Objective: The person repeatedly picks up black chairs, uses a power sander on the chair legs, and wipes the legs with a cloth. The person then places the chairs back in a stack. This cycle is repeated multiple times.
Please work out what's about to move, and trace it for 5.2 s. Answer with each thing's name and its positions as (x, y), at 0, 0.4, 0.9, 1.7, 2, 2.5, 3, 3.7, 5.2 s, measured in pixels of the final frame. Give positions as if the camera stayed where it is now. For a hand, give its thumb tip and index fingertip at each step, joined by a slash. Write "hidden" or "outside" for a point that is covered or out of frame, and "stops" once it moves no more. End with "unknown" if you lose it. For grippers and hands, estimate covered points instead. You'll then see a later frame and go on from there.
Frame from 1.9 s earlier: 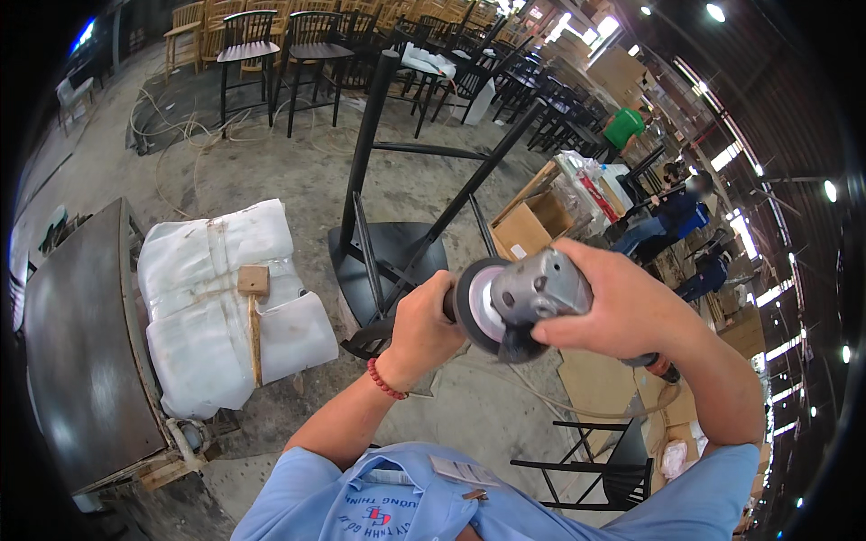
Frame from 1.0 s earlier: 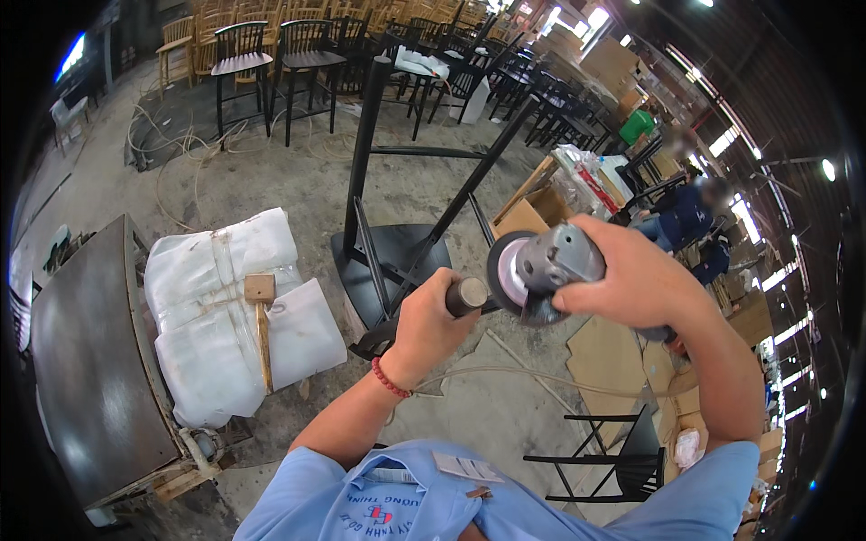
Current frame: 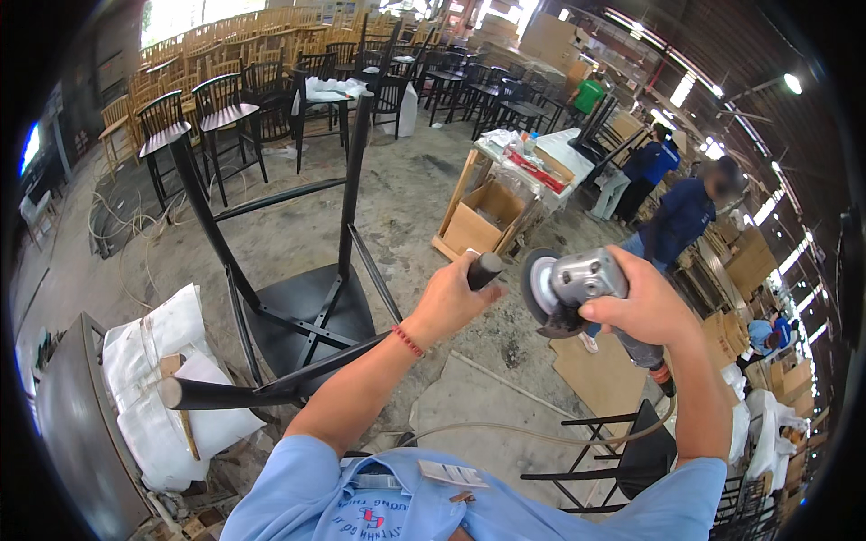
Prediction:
black slat-back bar chair: (311, 325) (337, 310) (338, 305) (338, 304) (335, 301) (298, 266) (290, 267) (291, 282) (313, 303)
gray power sander: (585, 287) (544, 251) (552, 234) (571, 231) (547, 179) (413, 83) (419, 83) (407, 81) (210, 102)
left hand: (495, 289)/(478, 263) (497, 291)/(484, 274) (500, 295)/(486, 279) (497, 307)/(481, 283) (402, 208)/(382, 192) (390, 118)/(380, 120) (388, 119)/(381, 120) (387, 119)/(379, 120) (205, 151)/(198, 157)
right hand: (590, 312)/(590, 275) (561, 274)/(558, 242) (561, 261)/(561, 229) (577, 246)/(576, 220) (550, 186)/(546, 170) (413, 87)/(417, 85) (411, 84)/(418, 83) (402, 84)/(411, 78) (205, 103)/(212, 98)

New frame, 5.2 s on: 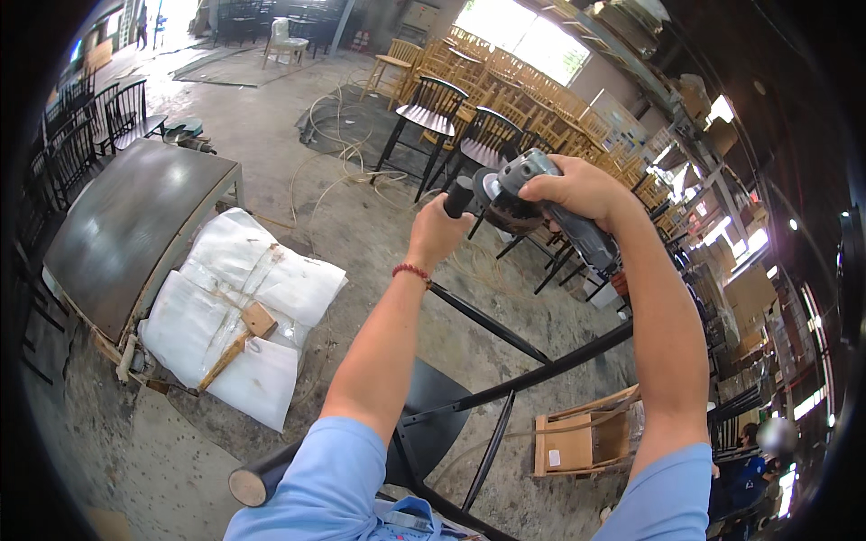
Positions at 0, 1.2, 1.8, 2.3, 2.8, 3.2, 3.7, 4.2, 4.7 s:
black slat-back bar chair: (422, 419) (418, 417) (425, 420) (422, 415) (400, 407) stops
gray power sander: (528, 189) (521, 172) (522, 188) (554, 197) (697, 498) outside (235, 399) (231, 313) (221, 291)
rolled beige cloth: (127, 358) (127, 358) (127, 358) (127, 358) (127, 358) (127, 358) (127, 358) (136, 356) (163, 359)
left hand: (469, 213)/(457, 207) (469, 215)/(457, 207) (468, 216)/(458, 209) (470, 222)/(457, 214) (458, 253)/(428, 221) outside (171, 408)/(164, 402) (138, 367)/(126, 359) (160, 378)/(161, 365)
right hand: (526, 191)/(529, 183) (513, 175)/(531, 167) (516, 184)/(525, 180) (549, 206)/(557, 195) (687, 509)/(703, 482) outside (234, 415)/(247, 399) (228, 298)/(247, 296) (185, 392)/(180, 361)

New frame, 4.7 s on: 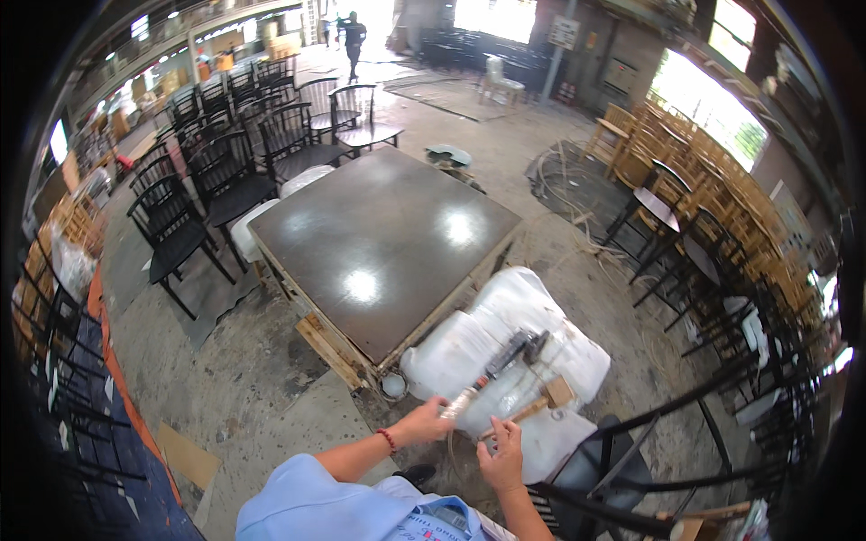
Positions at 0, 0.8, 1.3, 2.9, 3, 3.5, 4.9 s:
black slat-back bar chair: (602, 480) (602, 480) (597, 482) (602, 493) (601, 493) (612, 488) (619, 491)
rolled beige cloth: (457, 406) hidden (717, 524) hidden hidden hidden hidden
left hand: (452, 424)/(443, 407) (628, 532)/(649, 491) outside/(658, 523) outside/(637, 531) outside/(637, 531) outside/(640, 535) outside

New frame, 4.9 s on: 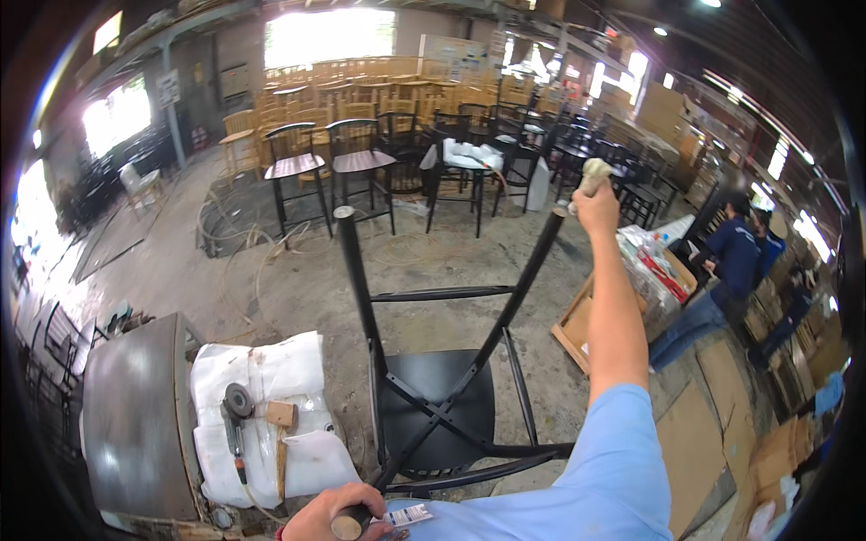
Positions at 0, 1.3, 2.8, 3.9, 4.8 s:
black slat-back bar chair: (436, 410) (413, 419) (413, 419) (485, 411) outside
rolled beige cloth: (591, 181) (295, 280) (213, 520) hidden hidden
left hand: (390, 529)/(379, 519) (310, 477)/(329, 446) (242, 533)/(213, 538) (556, 414)/(551, 407) (739, 437)/(735, 439)
right hand: (578, 186)/(592, 181) (297, 273)/(278, 259) (528, 526)/(529, 513) outside outside

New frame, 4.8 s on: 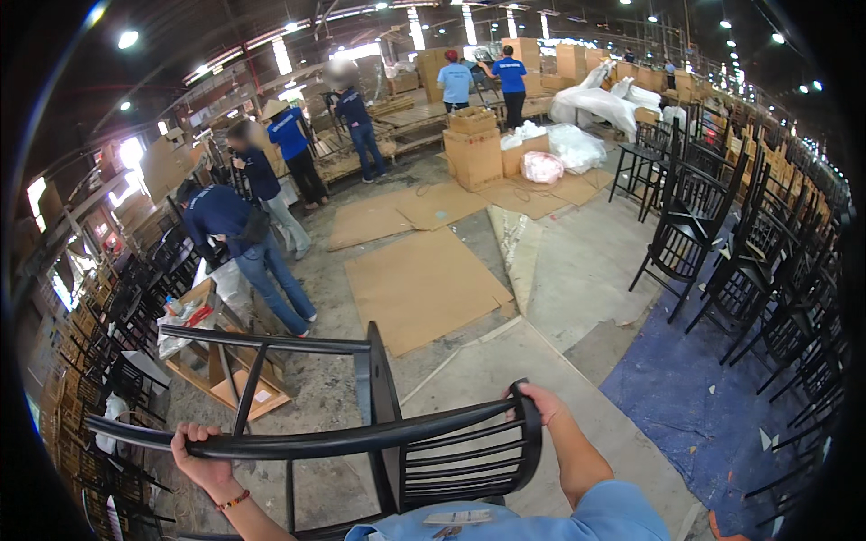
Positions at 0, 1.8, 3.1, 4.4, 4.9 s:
black slat-back bar chair: (379, 413) (426, 299) stops
left hand: (176, 430)/(182, 431) (474, 361)/(469, 365) (756, 348)/(755, 350) unknown
right hand: (519, 385)/(503, 395) (649, 473)/(655, 469) (726, 495)/(722, 495) unknown

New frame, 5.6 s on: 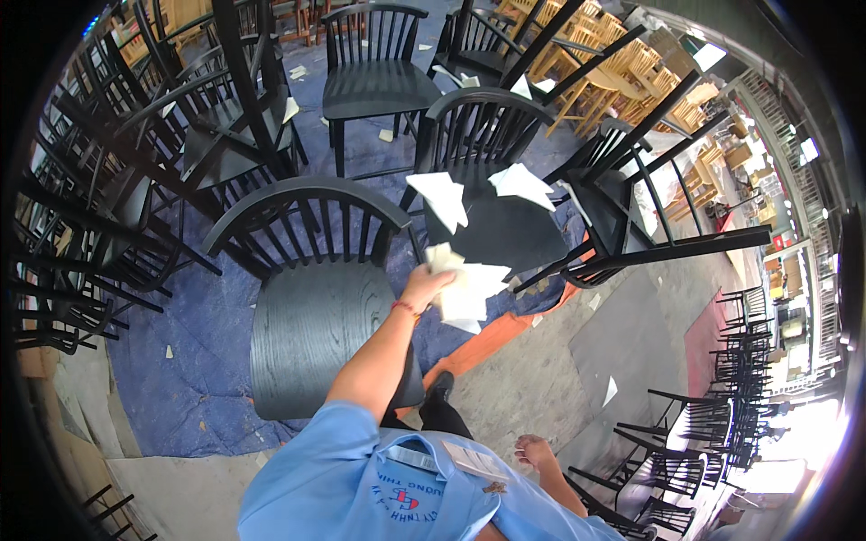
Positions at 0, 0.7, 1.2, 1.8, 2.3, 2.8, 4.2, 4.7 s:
bunch of cream paper pieces: (457, 284) (495, 208) (495, 208) (495, 208) (495, 208) hidden hidden hidden
stack of white paper triangles: (490, 279) (461, 272) (489, 191) (489, 191) (489, 191) hidden hidden hidden
black slat-back bar chair: (325, 331) (325, 331) (326, 326) (358, 387) (383, 446) outside hidden hidden
left hand: (455, 273)/(454, 267) (321, 338)/(322, 345) (233, 244)/(215, 231) (288, 315)/(274, 280) (312, 501)/(295, 485) unknown
right hand: (519, 442)/(515, 438) (473, 273)/(471, 266) (479, 284)/(483, 297) (448, 319)/(449, 328) (440, 342)/(433, 346) (350, 533)/(350, 526) unknown

